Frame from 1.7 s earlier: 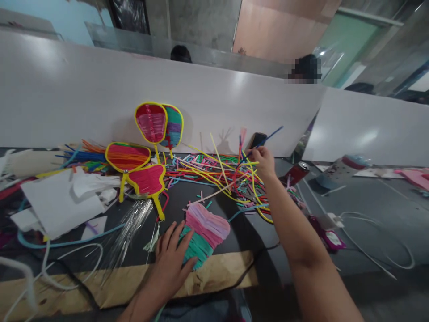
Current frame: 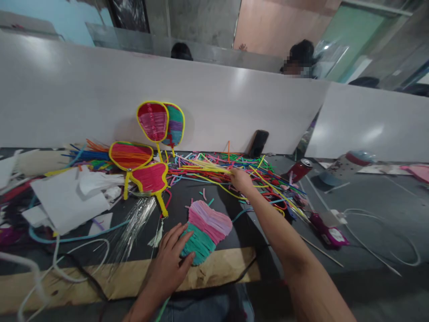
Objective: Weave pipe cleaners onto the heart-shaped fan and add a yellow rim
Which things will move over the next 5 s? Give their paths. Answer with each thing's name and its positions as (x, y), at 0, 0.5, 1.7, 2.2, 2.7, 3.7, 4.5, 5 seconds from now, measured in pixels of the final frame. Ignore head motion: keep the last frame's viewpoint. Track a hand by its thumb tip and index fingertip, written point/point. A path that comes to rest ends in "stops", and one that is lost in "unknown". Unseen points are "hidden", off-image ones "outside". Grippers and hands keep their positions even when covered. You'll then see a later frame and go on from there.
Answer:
pink and teal woven fan: (205, 231) (205, 231) (205, 231) (205, 231) (205, 231) (205, 231) (201, 235) (201, 241)
long yellow pipe cleaner: hidden hidden hidden hidden hidden (260, 201) (242, 225) (224, 213)
bunch of yellow and cream pipe cleaners: (211, 169) (240, 115) (218, 178) (199, 164) (189, 167) stops
left hand: (189, 249)/(193, 233) (189, 249)/(192, 232) (189, 250)/(193, 234) (189, 249)/(195, 232) (183, 212)/(181, 205) (143, 180)/(142, 178) (205, 206)/(210, 204) (203, 207)/(200, 213)
right hand: (229, 175)/(228, 174) (242, 135)/(241, 140) (237, 164)/(233, 157) (205, 170)/(210, 152) unknown

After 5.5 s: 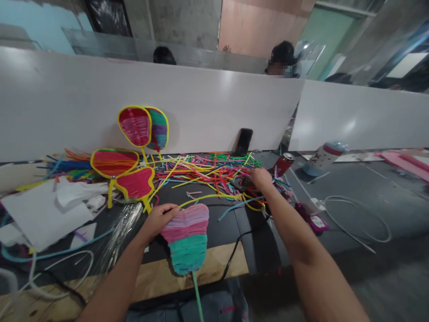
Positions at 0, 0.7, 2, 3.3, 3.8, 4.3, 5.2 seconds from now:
pink and teal woven fan: (188, 237) (190, 240) (189, 245) (186, 229) (194, 216) (196, 219) (193, 231)
long yellow pipe cleaner: (214, 196) (211, 190) (202, 213) (207, 210) (218, 197) (218, 193) (216, 204)
left hand: (180, 209)/(181, 211) (183, 210)/(185, 216) (185, 217)/(186, 220) (174, 209)/(175, 204) (190, 219)/(182, 193) (190, 213)/(184, 192) (184, 216)/(179, 197)

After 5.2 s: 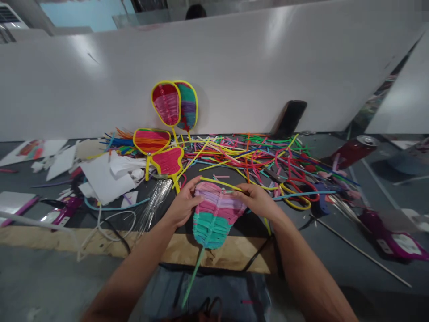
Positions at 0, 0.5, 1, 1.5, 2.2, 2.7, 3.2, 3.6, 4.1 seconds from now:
pink and teal woven fan: (215, 215) (209, 213) (209, 215) (209, 215) (203, 225) (204, 223) (211, 233) (212, 241) (213, 257)
long yellow pipe cleaner: (243, 191) (246, 186) (249, 187) (229, 205) (311, 259) (304, 262) (279, 202) (239, 203) (244, 209)
left hand: (206, 198)/(203, 177) (197, 191)/(202, 180) (211, 193)/(214, 191) (210, 193)/(214, 192) (188, 240)/(194, 227) (210, 249)/(211, 226) (194, 240)/(201, 225) (192, 234)/(195, 221) (202, 236)/(206, 220)
right hand: (234, 191)/(233, 196) (245, 186)/(235, 182) (241, 187)/(236, 186) (222, 210)/(225, 206) (270, 225)/(262, 214) (266, 228)/(258, 217) (284, 216)/(274, 205) (223, 208)/(216, 210) (219, 215)/(211, 220)

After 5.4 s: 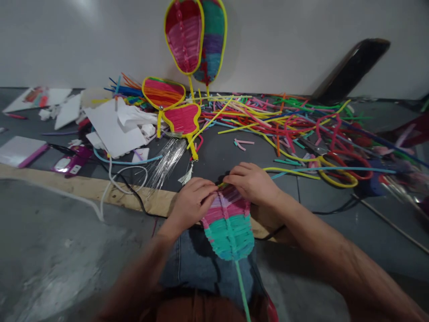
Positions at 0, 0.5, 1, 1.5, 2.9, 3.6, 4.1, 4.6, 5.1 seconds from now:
pink and teal woven fan: (227, 221) (227, 222) (227, 235) (229, 239) (232, 241) (225, 244) (222, 247) (213, 237) (198, 247)
long yellow pipe cleaner: (266, 170) (264, 171) (273, 174) (274, 177) (274, 180) (269, 187) (273, 191) (222, 191) (224, 205)
left hand: (215, 194)/(220, 190) (218, 192)/(218, 186) (223, 204)/(222, 206) (221, 204)/(224, 201) (218, 208)/(224, 200) (216, 220)/(217, 210) (212, 213)/(216, 217) (197, 206)/(203, 205) (180, 216)/(187, 212)
right hand: (231, 181)/(224, 182) (230, 183)/(227, 187) (240, 196)/(224, 196) (242, 198)/(228, 199) (235, 203)/(224, 200) (229, 209)/(222, 210) (227, 209)/(220, 206) (228, 199)/(218, 191) (224, 212)/(213, 194)

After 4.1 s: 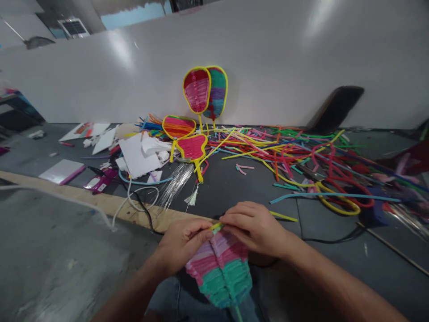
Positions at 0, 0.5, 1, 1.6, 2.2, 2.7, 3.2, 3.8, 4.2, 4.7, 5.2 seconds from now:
pink and teal woven fan: (221, 266) (213, 256) (199, 265) (189, 284) (203, 233) (195, 230) (199, 233) (199, 228) (192, 248) (202, 257) (222, 226)
long yellow pipe cleaner: (268, 213) (223, 211) (224, 225) (219, 250) (242, 220) (277, 256) (317, 290) (283, 250) (306, 253) (279, 221) (281, 186)
left hand: (213, 231)/(218, 236) (201, 224)/(206, 224) (185, 232)/(191, 229) (182, 241)/(190, 237) (200, 274)/(206, 264) (199, 264)/(205, 255) (209, 276)/(212, 260) (207, 273)/(208, 257) (158, 252)/(175, 270) (207, 232)/(210, 209) (232, 194)/(230, 193)
right hand: (227, 228)/(220, 224) (228, 218)/(219, 210) (224, 231)/(216, 214) (209, 282)/(207, 276) (222, 242)/(220, 237) (236, 265)/(236, 262) (226, 272)/(232, 269) (225, 277)/(207, 271) (225, 243)/(206, 233) (221, 221)/(215, 222) (244, 191)/(234, 192)

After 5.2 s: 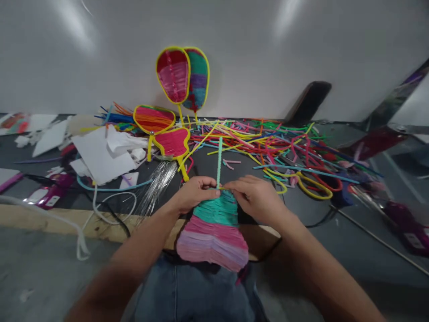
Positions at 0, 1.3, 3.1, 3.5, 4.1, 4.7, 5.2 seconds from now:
pink and teal woven fan: (215, 228) (218, 238) outside outside outside outside outside
long yellow pipe cleaner: (271, 180) (268, 186) outside (243, 317) (250, 303) outside (276, 319)
blue hot glue gun: (343, 194) (343, 194) (343, 194) (336, 187) (326, 177) (351, 169) (376, 168)
light blue pipe cleaner: (314, 173) (314, 173) (314, 173) (314, 173) (314, 173) (306, 156) hidden
left hand: (224, 193)/(220, 192) (220, 199)/(221, 194) outside (134, 310)/(147, 305) (157, 303)/(162, 295) (184, 312)/(183, 302) (187, 317)/(185, 305)
right hand: (235, 188)/(225, 190) (232, 199)/(225, 199) unknown

